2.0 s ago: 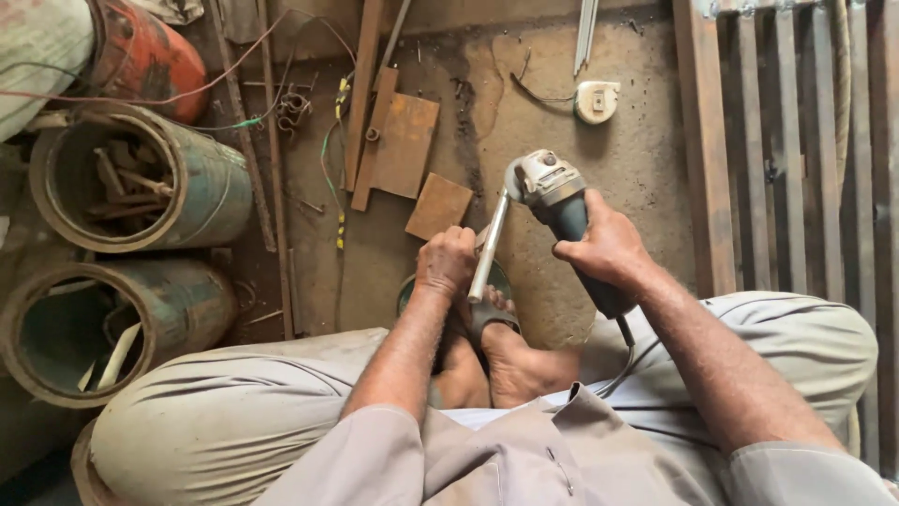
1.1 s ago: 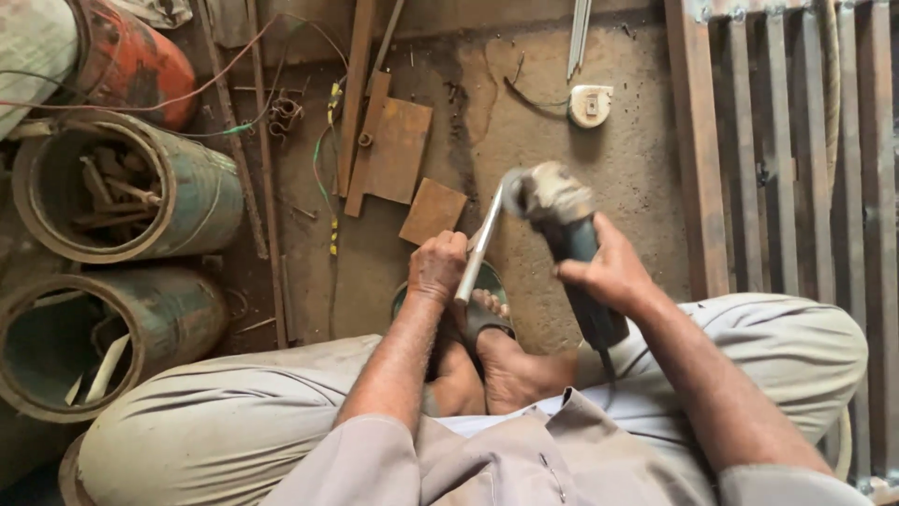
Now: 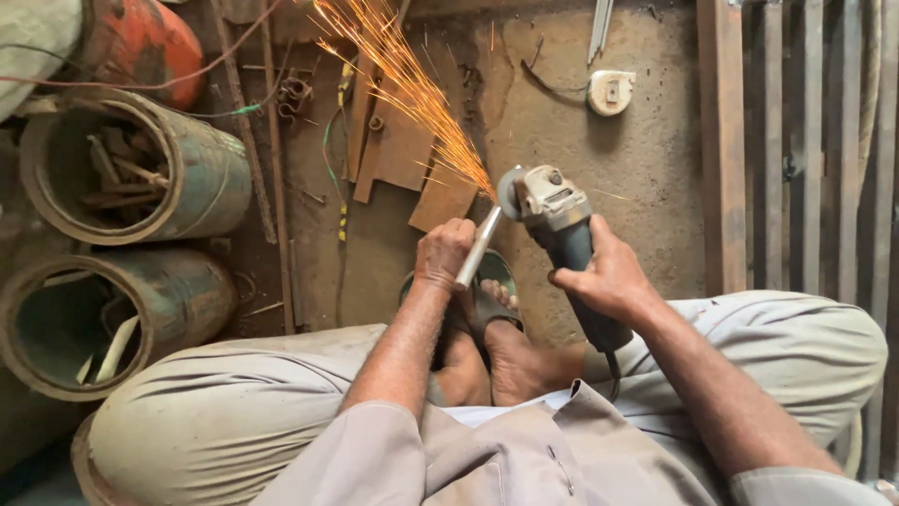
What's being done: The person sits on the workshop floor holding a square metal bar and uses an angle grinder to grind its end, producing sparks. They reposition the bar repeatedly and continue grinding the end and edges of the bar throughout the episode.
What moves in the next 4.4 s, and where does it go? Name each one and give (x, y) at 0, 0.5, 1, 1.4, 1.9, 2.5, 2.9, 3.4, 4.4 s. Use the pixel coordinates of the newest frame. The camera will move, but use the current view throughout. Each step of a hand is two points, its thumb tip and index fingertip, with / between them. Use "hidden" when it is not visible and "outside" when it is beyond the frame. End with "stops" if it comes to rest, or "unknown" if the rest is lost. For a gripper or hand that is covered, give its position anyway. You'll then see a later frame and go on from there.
angle grinder: (567, 246) (559, 259) (557, 247) (670, 229) (674, 234) (619, 241) (602, 238) (590, 239) (564, 234)
silver metal bar with handle: (479, 246) (467, 248) (472, 247) (471, 175) (507, 209) (478, 173) (460, 208) (477, 229) (472, 251)
left hand: (470, 230)/(467, 235) (473, 229)/(467, 234) (477, 230)/(472, 231) (466, 220)/(452, 212) (464, 242)/(457, 209) (476, 206)/(477, 190) (471, 226)/(465, 213) (468, 230)/(463, 227) (487, 232)/(469, 242)
right hand: (557, 274)/(581, 228) (546, 290)/(568, 239) (547, 281)/(568, 236) (651, 235)/(660, 214) (658, 238)/(664, 211) (599, 246)/(617, 221) (584, 246)/(600, 220) (568, 250)/(600, 228) (552, 259)/(581, 230)

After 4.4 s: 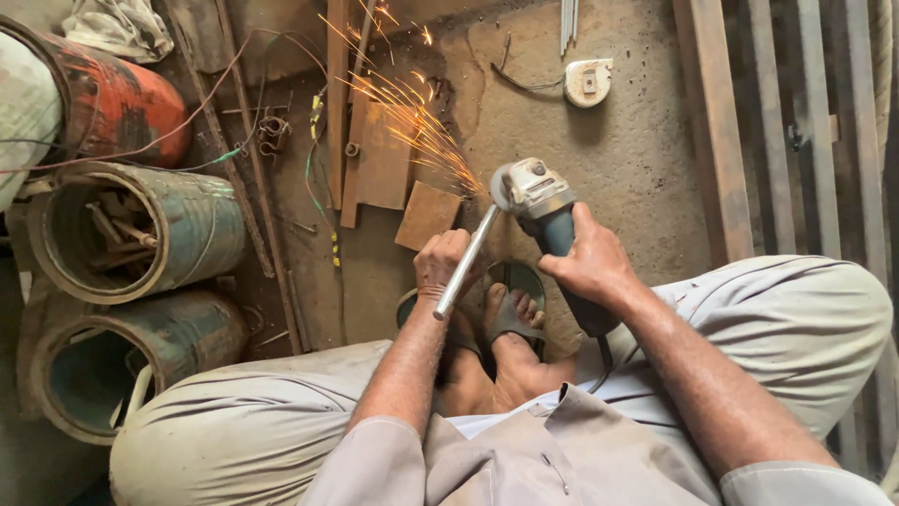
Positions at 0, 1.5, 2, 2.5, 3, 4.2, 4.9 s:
angle grinder: (558, 233) (560, 214) (560, 220) (574, 236) (548, 242) (556, 216) (556, 230)
silver metal bar with handle: (468, 260) (482, 259) (477, 259) (458, 234) (442, 246) (456, 240) (458, 252)
right hand: (546, 261)/(575, 227) (554, 239)/(579, 202) (550, 247)/(576, 209) (557, 258)/(591, 231) (539, 268)/(568, 230) (543, 238)/(574, 207) (548, 257)/(577, 220)

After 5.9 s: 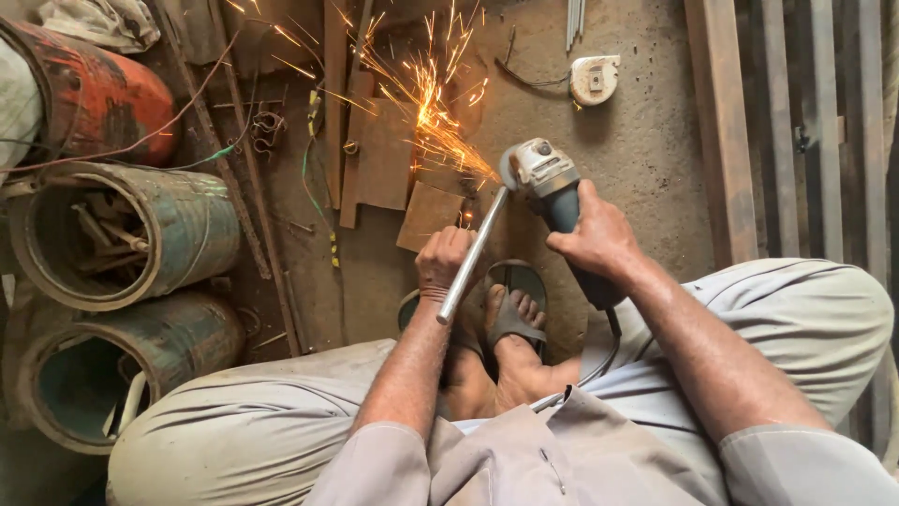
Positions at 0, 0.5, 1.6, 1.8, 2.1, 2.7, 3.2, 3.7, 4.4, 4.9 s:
angle grinder: (563, 212) (586, 205) (557, 216) (561, 202) (555, 213) (586, 214) (567, 220) (566, 218) (550, 231) (580, 213)
silver metal bar with handle: (473, 254) (467, 241) (471, 258) (479, 252) (478, 260) (469, 242) (441, 224) (442, 226) (425, 230) (449, 217)
left hand: (474, 234)/(466, 249) (469, 233)/(461, 245) (472, 234)/(464, 250) (474, 233)/(466, 249) (475, 233)/(467, 250) (470, 234)/(460, 245) (462, 230)/(443, 230) (463, 228)/(445, 231) (463, 228)/(447, 229) (473, 221)/(454, 223)
right hand: (553, 238)/(580, 204) (568, 230)/(603, 204) (556, 243)/(579, 203) (559, 228)/(582, 191) (555, 240)/(574, 194) (567, 236)/(601, 203) (557, 244)/(586, 210) (555, 243)/(584, 209) (542, 255)/(566, 215) (563, 236)/(598, 203)

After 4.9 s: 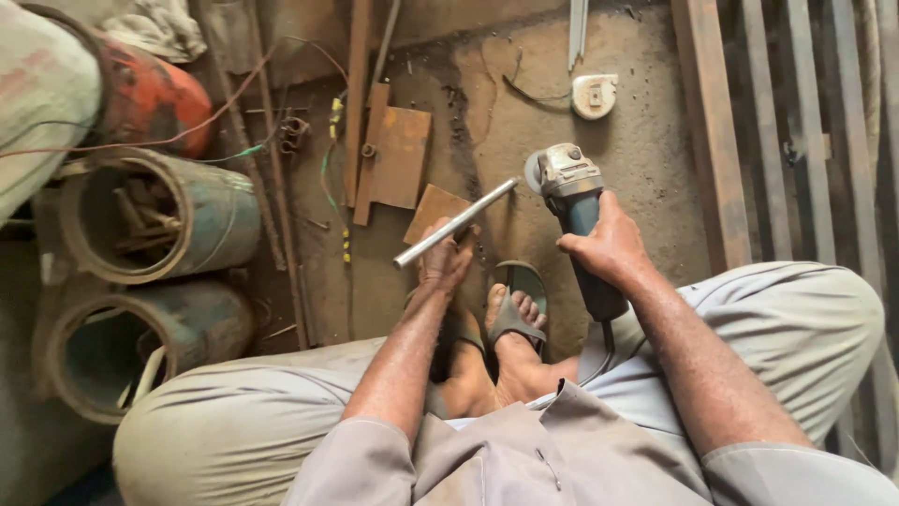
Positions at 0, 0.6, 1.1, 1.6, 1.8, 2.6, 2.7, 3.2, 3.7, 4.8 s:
angle grinder: (582, 221) (568, 213) (529, 220) (521, 225) (518, 226) (517, 223) (514, 227) (512, 234) (511, 230) (513, 219)
silver metal bar with handle: (457, 222) (390, 243) (408, 266) (415, 272) (418, 272) (418, 273) (417, 274) (405, 273) (398, 264) (421, 277)
left hand: (479, 226)/(461, 228) (413, 241)/(400, 243) (427, 245)/(413, 259) (428, 252)/(417, 267) (429, 252)/(418, 268) (429, 253)/(419, 267) (429, 253)/(418, 267) (425, 248)/(416, 263) (418, 245)/(411, 258) (430, 255)/(420, 272)
right hand: (564, 242)/(599, 212) (550, 235)/(584, 199) (522, 243)/(546, 204) (516, 250)/(538, 210) (514, 251)/(535, 209) (514, 251)/(535, 211) (511, 253)/(531, 210) (508, 260)/(529, 219) (506, 256)/(529, 218) (510, 245)/(529, 204)

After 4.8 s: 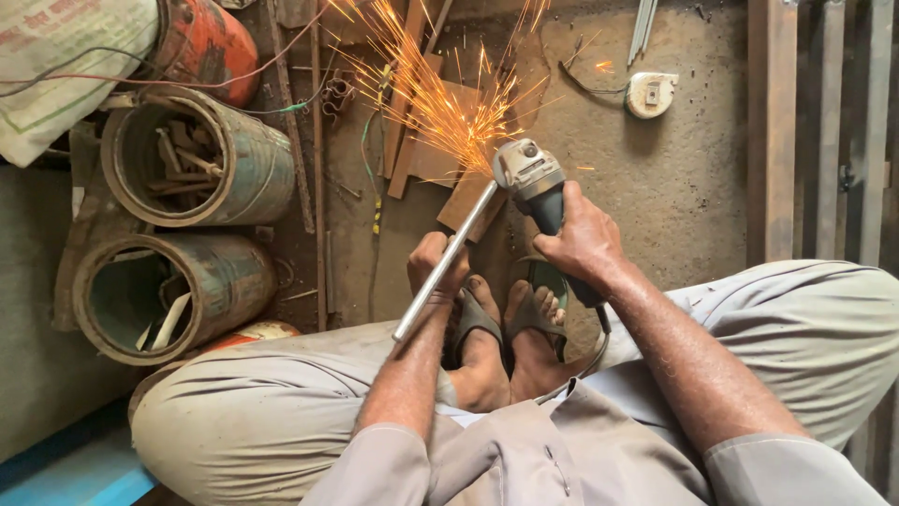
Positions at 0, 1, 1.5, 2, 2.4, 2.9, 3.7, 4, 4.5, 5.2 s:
angle grinder: (548, 211) (544, 197) (571, 210) (543, 215) (552, 221) (553, 217) (537, 229) (542, 217) (545, 211) (539, 223)
silver metal bar with handle: (445, 259) (452, 261) (440, 254) (431, 256) (427, 241) (412, 225) (400, 228) (410, 229) (428, 240) (430, 260)
left hand: (458, 238)/(446, 253) (458, 238)/(449, 253) (455, 234)/(443, 249) (453, 234)/(440, 247) (447, 229)/(437, 242) (440, 218)/(434, 219) (438, 215)/(431, 216) (440, 216)/(435, 220) (449, 224)/(438, 237) (453, 225)/(442, 242)
right hand: (541, 237)/(566, 197) (543, 225)/(562, 181) (561, 234)/(590, 193) (538, 243)/(562, 202) (546, 245)/(571, 205) (544, 245)/(572, 208) (535, 257)/(556, 213) (537, 246)/(561, 204) (539, 237)/(565, 200) (540, 251)/(556, 207)

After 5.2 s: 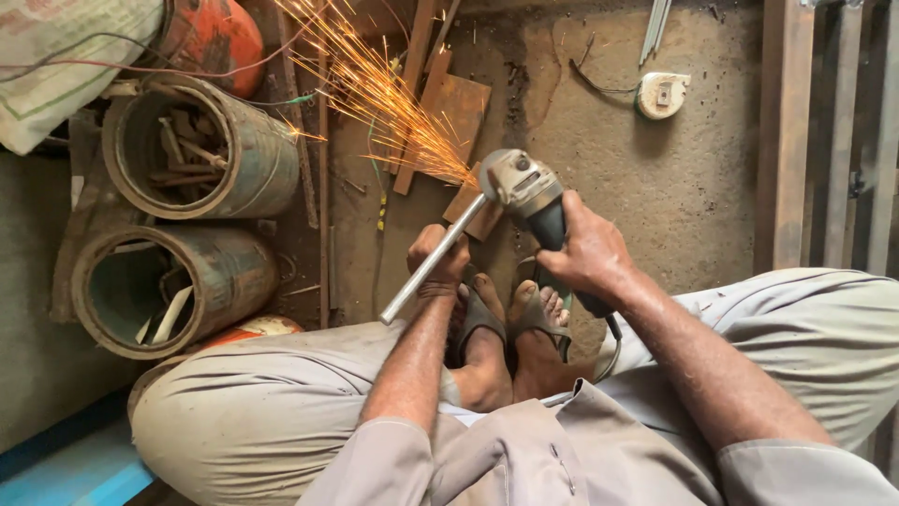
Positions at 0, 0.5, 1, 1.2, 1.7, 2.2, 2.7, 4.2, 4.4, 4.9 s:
angle grinder: (545, 222) (537, 233) (577, 206) (567, 202) (555, 200) (554, 203) (550, 205) (548, 225) (548, 215) (543, 223)
silver metal bar with handle: (434, 257) (426, 265) (458, 256) (462, 260) (461, 262) (461, 265) (460, 271) (439, 259) (442, 255) (434, 256)
right hand: (546, 251)/(563, 207) (542, 265)/(557, 220) (564, 231)/(595, 193) (556, 230)/(583, 190) (549, 228)/(571, 185) (558, 234)/(575, 189) (557, 242)/(566, 192) (548, 255)/(567, 208) (545, 245)/(567, 200) (542, 255)/(561, 205)

